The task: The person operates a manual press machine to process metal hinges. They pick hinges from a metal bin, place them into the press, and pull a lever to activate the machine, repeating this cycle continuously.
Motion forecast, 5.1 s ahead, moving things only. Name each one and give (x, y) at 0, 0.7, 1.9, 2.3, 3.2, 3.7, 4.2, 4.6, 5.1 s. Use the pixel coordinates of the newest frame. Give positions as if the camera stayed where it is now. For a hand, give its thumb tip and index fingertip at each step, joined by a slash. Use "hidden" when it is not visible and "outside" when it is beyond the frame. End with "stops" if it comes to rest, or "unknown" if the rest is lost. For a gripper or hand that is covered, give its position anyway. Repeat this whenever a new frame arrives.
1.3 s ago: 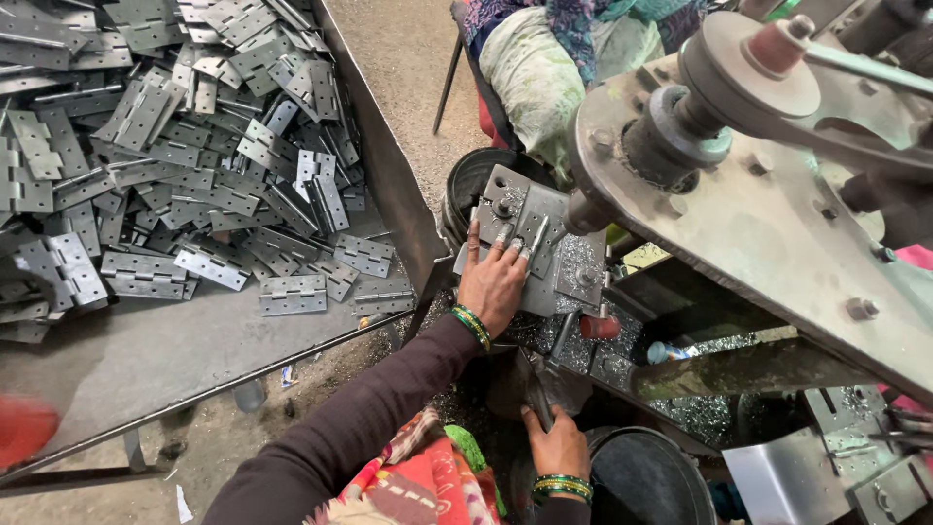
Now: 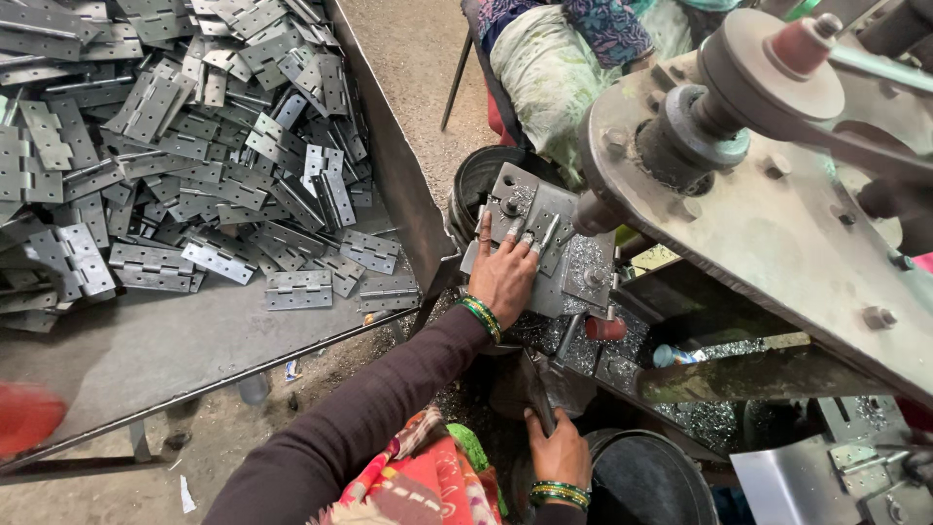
left hand: (520, 273)/(526, 259) (528, 279)/(531, 263) (522, 267)/(530, 249) (527, 267)/(529, 258) (535, 251)/(536, 242) (530, 268)/(534, 256) (538, 251)/(540, 246) (537, 256)/(539, 247) (534, 261)/(537, 244)

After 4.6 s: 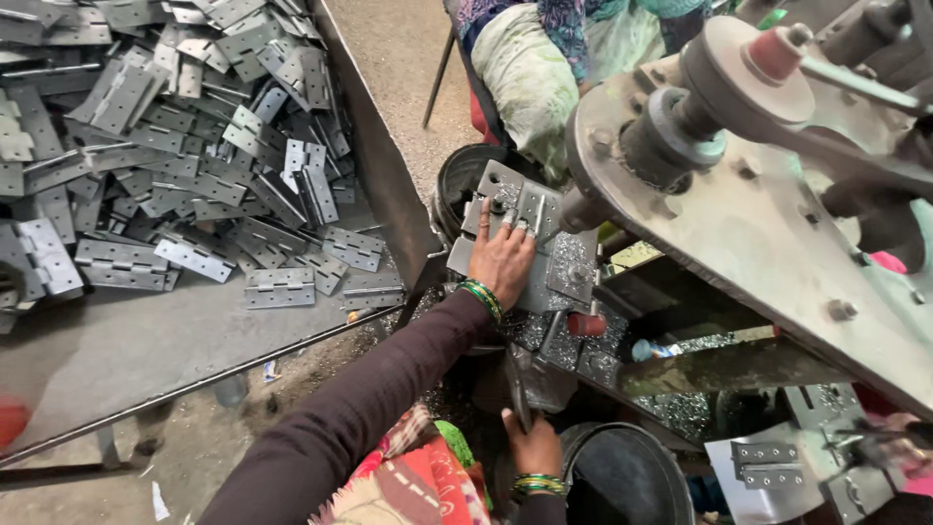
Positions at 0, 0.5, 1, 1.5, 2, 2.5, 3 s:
left hand: (520, 252)/(522, 243) (517, 257)/(520, 241) (509, 263)/(515, 242) stops

